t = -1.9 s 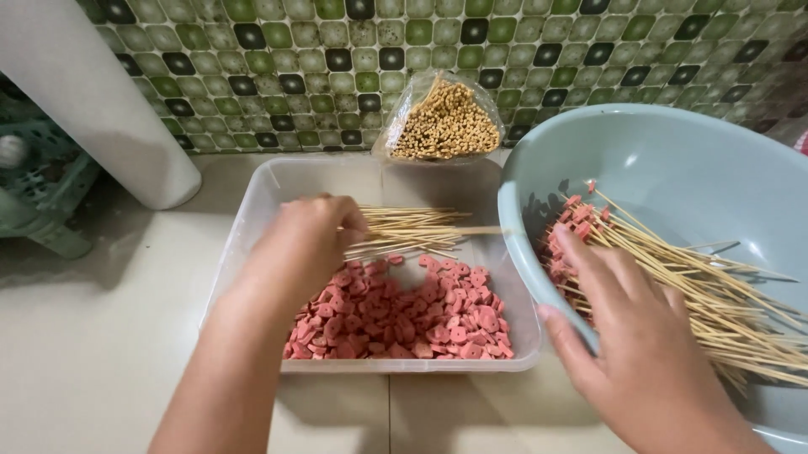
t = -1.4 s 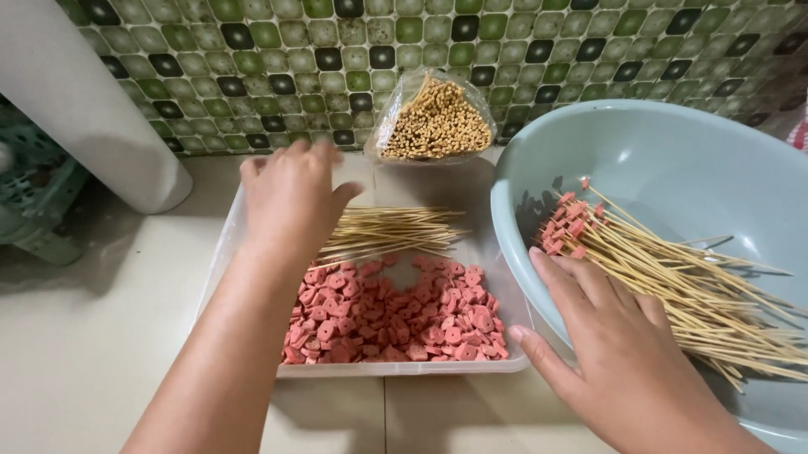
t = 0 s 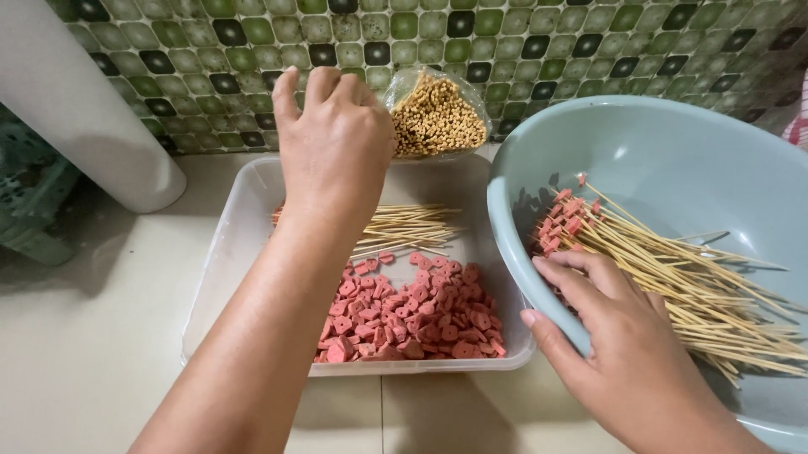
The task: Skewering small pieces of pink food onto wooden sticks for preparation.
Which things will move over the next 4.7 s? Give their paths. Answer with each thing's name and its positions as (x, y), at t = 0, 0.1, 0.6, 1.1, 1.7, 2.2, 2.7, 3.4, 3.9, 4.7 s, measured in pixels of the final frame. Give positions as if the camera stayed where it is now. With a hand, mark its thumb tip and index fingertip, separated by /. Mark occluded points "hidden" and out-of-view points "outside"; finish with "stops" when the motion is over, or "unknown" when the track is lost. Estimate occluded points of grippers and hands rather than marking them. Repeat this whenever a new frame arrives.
wooden skewer: hidden hidden hidden hidden (537, 169) (499, 209) (447, 268) (474, 250) (447, 240) (440, 259)
left hand: (360, 132)/(363, 123) (368, 132)/(368, 130) (383, 121)/(378, 137) (477, 133)/(474, 146) (649, 342)/(640, 370) (408, 315)/(441, 311) (400, 310)/(442, 299) (432, 263)/(440, 246) (362, 223)/(349, 207) (360, 230)/(349, 223)
right hand: (531, 321)/(535, 267) (532, 319)/(536, 265) (535, 316)/(535, 268) (562, 298)/(546, 264) (594, 254)/(561, 220) (576, 270)/(543, 253) (544, 314)/(503, 300) (562, 302)/(521, 268) (565, 298)/(517, 260) (552, 315)/(508, 273)

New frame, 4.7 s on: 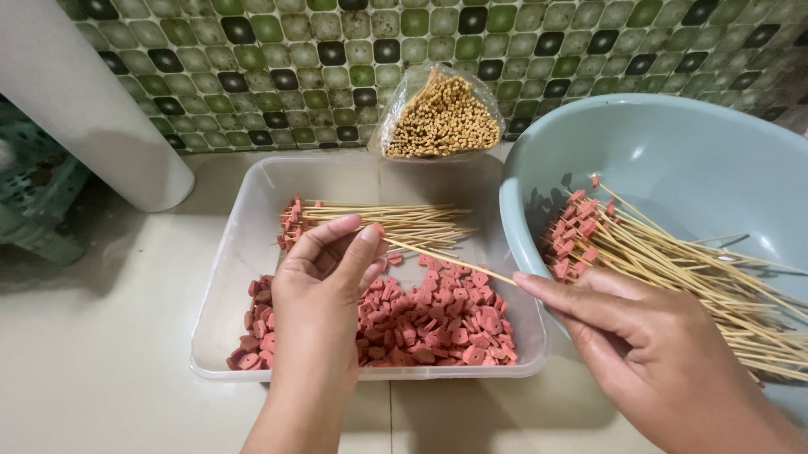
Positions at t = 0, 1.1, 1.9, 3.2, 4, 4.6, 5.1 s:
wooden skewer: (452, 261) (457, 265) (452, 266) (355, 209) stops
pink food slice: (377, 233) (392, 246) (389, 249) (261, 207) stops
left hand: (370, 231)/(358, 223) (382, 236)/(367, 220) (370, 235)/(371, 216) (417, 161)/(404, 151) (403, 138)/(402, 157) (417, 134)/(422, 137) (649, 330)/(633, 339)
right hand: (568, 319)/(522, 277) (576, 319)/(528, 280) (570, 322)/(519, 283) (551, 334)/(520, 293) (551, 331)/(521, 295) (550, 333)/(520, 298) (604, 264)/(558, 229)

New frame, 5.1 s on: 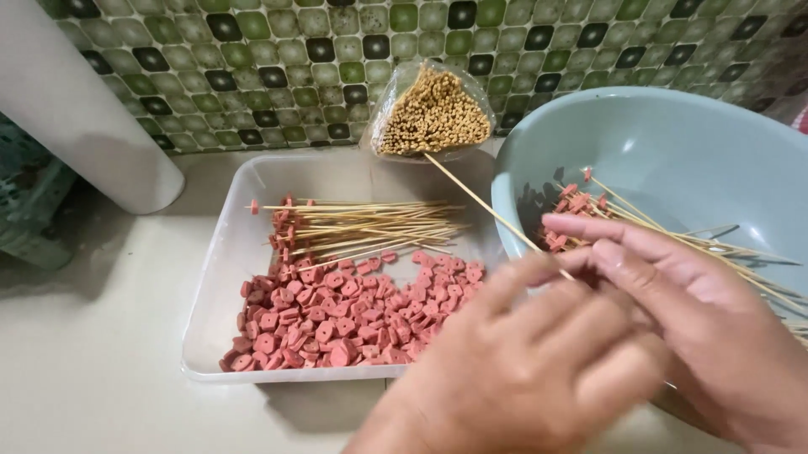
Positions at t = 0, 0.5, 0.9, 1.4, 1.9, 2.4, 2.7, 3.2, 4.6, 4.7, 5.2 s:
wooden skewer: (497, 216) (503, 202) (481, 256) (467, 259) (450, 261) (453, 260) (452, 260) (448, 263) (446, 263) (447, 264) (452, 270)
pink food slice: hidden hidden hidden hidden hidden (381, 241) (379, 243) (382, 247) (383, 247) (386, 248) (431, 266)
left hand: (641, 324)/(626, 334) (484, 283)/(473, 279) (388, 319)/(420, 314) (382, 329)/(399, 340) (430, 270)/(429, 273) (379, 242)/(383, 227) (380, 241)/(372, 224) (385, 242)/(373, 228) (381, 239)/(369, 221) (384, 240)/(373, 224) (431, 260)/(429, 244)
right hand: (596, 259)/(551, 224) (591, 256)/(559, 246) (559, 291)/(532, 273) (560, 298)/(529, 275) (562, 304)/(520, 272) (563, 306)/(523, 271) (562, 305)/(521, 270) (570, 311)/(520, 275) stops

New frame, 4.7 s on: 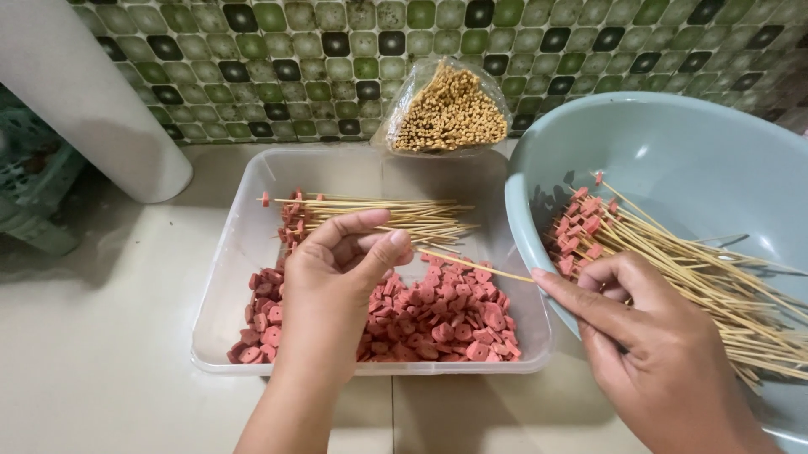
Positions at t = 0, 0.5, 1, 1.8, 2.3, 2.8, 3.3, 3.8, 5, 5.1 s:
wooden skewer: (463, 262) (469, 268) (420, 241) hidden hidden hidden hidden hidden hidden hidden
pink food slice: (403, 245) (449, 264) hidden hidden hidden hidden hidden hidden hidden hidden
wooden skewer: hidden hidden hidden hidden hidden hidden (513, 166) (536, 175) (517, 214) (513, 216)
left hand: (401, 236)/(389, 220) (450, 258)/(448, 241) (334, 253)/(344, 263) (432, 121)/(417, 108) (409, 147)/(425, 148) (424, 142)/(443, 141) (646, 220)/(632, 227) (640, 303)/(688, 300) (391, 331)/(406, 311) (387, 328)/(407, 306)
right hand: (580, 310)/(537, 272) (584, 312)/(535, 273) (565, 302)/(547, 253) (557, 308)/(534, 277) (561, 309)/(533, 282) (559, 308)/(532, 282) (593, 255)/(558, 228) (602, 252)/(564, 224) (606, 288)/(574, 253) (604, 290)/(573, 258)

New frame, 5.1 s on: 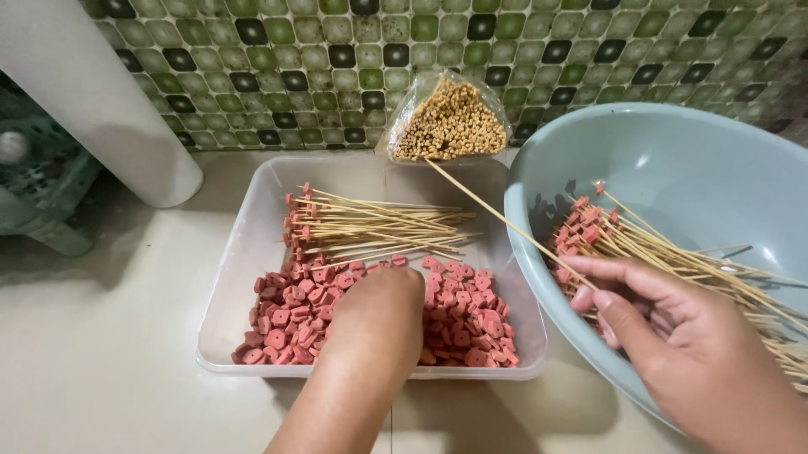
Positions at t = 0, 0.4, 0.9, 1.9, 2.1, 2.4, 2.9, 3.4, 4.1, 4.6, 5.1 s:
wooden skewer: (510, 224) (503, 224) (500, 238) (488, 253) (487, 252) (482, 249) (481, 249) (480, 249) (477, 252) (475, 259) (476, 259)
pink food slice: hidden hidden (423, 228) (413, 222) (414, 221) (407, 220) (407, 221) (405, 222) (401, 224) hidden hidden
left hand: (385, 334)/(406, 311) (397, 304)/(413, 305) (418, 226)/(430, 218) (407, 214)/(413, 202) (407, 219)/(412, 205) (405, 219)/(406, 203) (405, 217)/(404, 202) (405, 216)/(402, 204) (400, 217)/(395, 202) (400, 229)/(396, 215) (402, 228)/(399, 217)
right hand: (599, 300)/(569, 267) (595, 299)/(564, 265) (596, 305)/(563, 270) (592, 310)/(549, 280) (594, 311)/(551, 280) (590, 311)/(549, 279) (590, 312)/(548, 280) (591, 311)/(548, 280) (588, 313)/(547, 282) stops

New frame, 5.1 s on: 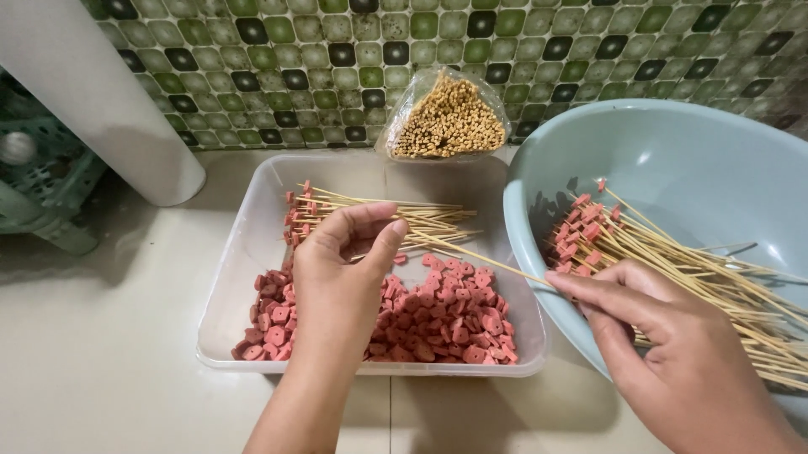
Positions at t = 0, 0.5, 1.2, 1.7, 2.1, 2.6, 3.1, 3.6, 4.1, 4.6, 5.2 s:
wooden skewer: (475, 256) (474, 254) (470, 257) (476, 248) (471, 256) (472, 258) (470, 266) (482, 275) (391, 209) hidden hidden
pink food slice: hidden hidden hidden (404, 221) (395, 231) (399, 234) (404, 247) (440, 264) hidden hidden hidden
left hand: (401, 225)/(398, 214) (398, 223)/(396, 210) (396, 223)/(393, 211) (411, 222)/(400, 195) (386, 230)/(398, 226) (390, 235)/(401, 227) (400, 247)/(407, 242) (437, 271)/(442, 258) (293, 213)/(321, 212) (424, 148)/(406, 140) (414, 148)/(409, 157)
right hand: (587, 314)/(546, 281) (587, 310)/(546, 280) (587, 315)/(544, 279) (601, 307)/(553, 268) (585, 309)/(542, 276) (589, 309)/(542, 276) (587, 312)/(535, 282) (577, 315)/(527, 283) (547, 342)/(544, 262) stops

